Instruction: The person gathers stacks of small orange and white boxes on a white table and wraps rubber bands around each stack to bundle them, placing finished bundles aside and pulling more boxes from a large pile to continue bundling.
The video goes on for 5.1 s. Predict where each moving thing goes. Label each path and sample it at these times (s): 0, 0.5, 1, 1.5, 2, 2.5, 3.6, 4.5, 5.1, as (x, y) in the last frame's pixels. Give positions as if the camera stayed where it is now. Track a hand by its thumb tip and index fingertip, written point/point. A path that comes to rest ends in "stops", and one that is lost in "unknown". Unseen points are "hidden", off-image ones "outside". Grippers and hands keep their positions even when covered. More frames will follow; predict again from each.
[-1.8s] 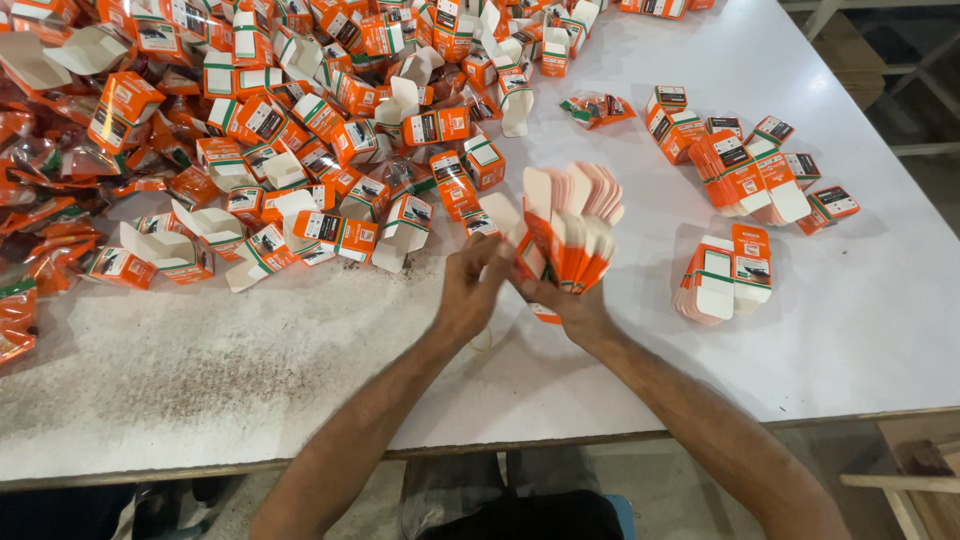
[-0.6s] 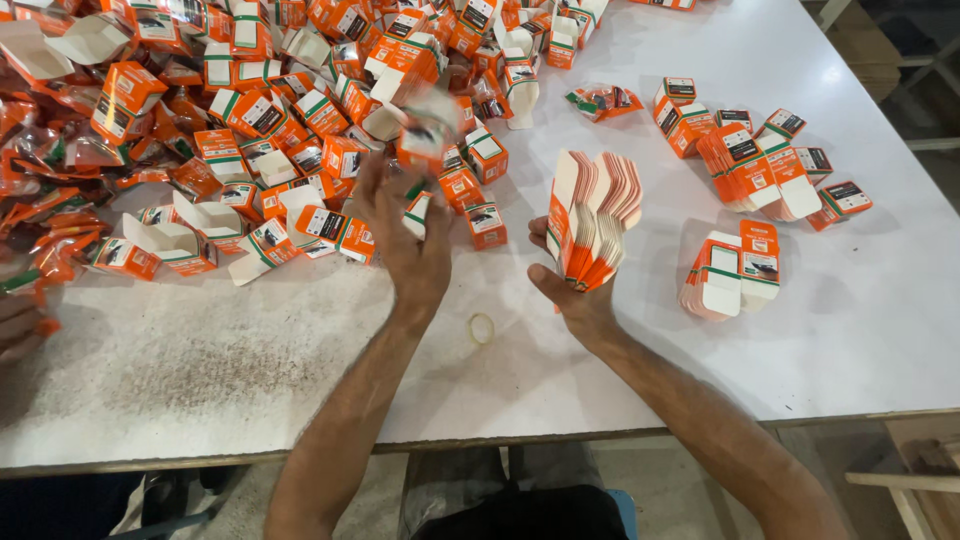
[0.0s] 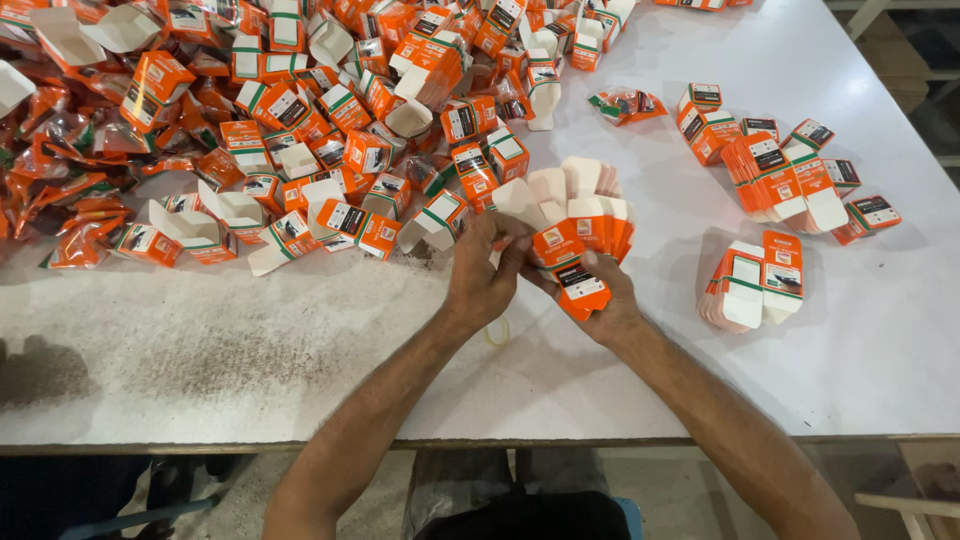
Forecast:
stack of flat orange and white boxes: (588, 222) (601, 225) (599, 222) (617, 226) (580, 225) (579, 230) (593, 223) (578, 229) (589, 221)
small orange and white box: (561, 258) (547, 261) (556, 267) (558, 254) (324, 110) stops
small orange and white box: hidden hidden hidden hidden hidden (546, 276) (553, 275) (341, 56) (341, 56)
left hand: (530, 243)/(523, 231) (528, 230)/(535, 260) (532, 241)/(536, 231) (545, 243)/(537, 241) (536, 246)/(532, 202) (542, 250)/(545, 213) (527, 242)/(528, 238) (536, 248)/(533, 206) (528, 243)/(527, 210)
right hand: (579, 257)/(544, 239) (544, 277)/(557, 238) (570, 260)/(557, 235) (550, 267)/(564, 240) (560, 274)/(544, 247) (555, 276)/(547, 237) (559, 270)/(550, 236) (552, 280)/(544, 237) (560, 269)/(559, 232)

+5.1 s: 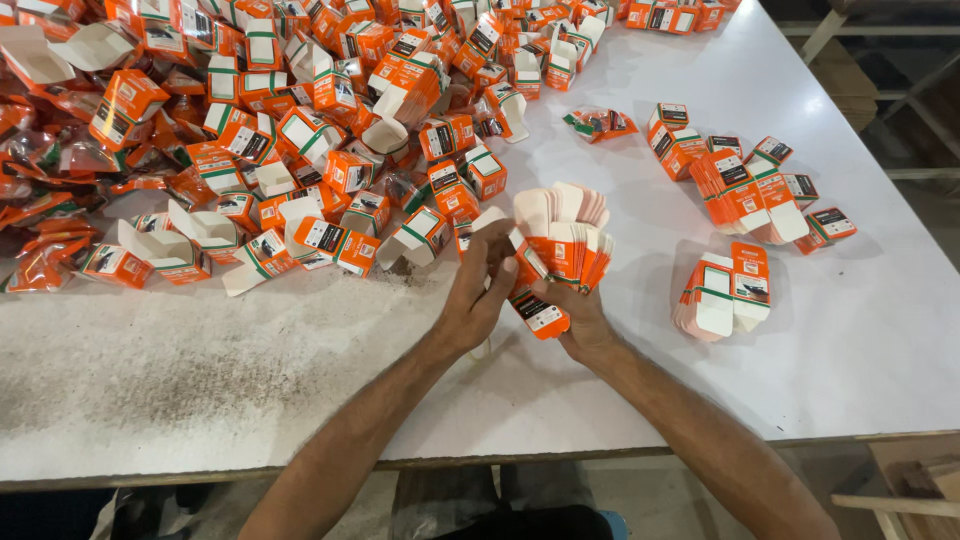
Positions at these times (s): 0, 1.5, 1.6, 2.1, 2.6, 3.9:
small orange and white box: (528, 282) (354, 105) (348, 126) stops
small orange and white box: hidden hidden hidden (538, 270) (521, 275) (349, 128)
left hand: (509, 259)/(507, 227) (441, 217)/(404, 176) (482, 238)/(455, 192) (509, 256)/(498, 244) (501, 249)/(505, 280) (443, 221)/(405, 186)
right hand: (540, 284)/(538, 247) (533, 277)/(541, 238) (537, 274)/(529, 243) (558, 266)/(524, 248) (514, 301)/(528, 257) (536, 273)/(544, 234)

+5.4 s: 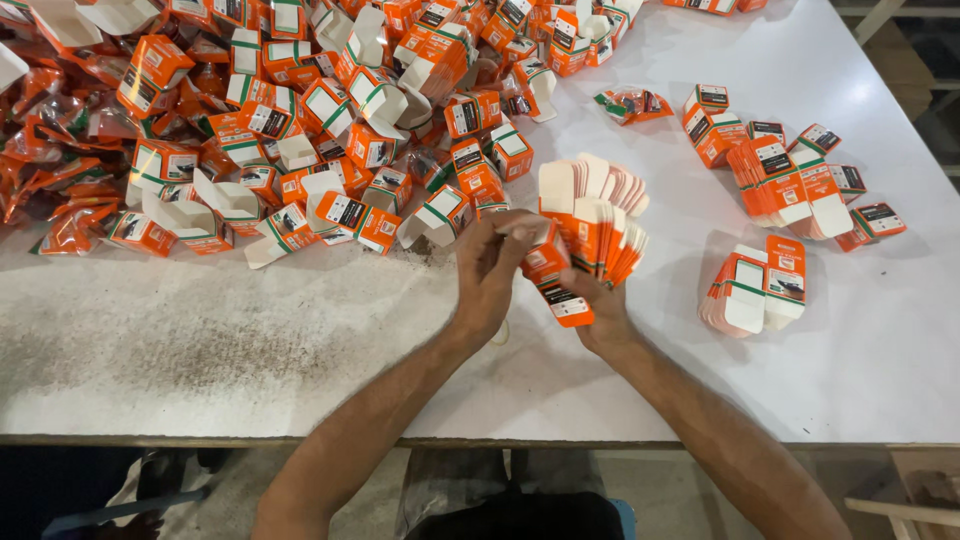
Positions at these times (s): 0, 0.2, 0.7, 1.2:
left hand: (526, 244)/(533, 221) (531, 235)/(535, 230) (527, 239)/(530, 230) (542, 249)/(525, 239)

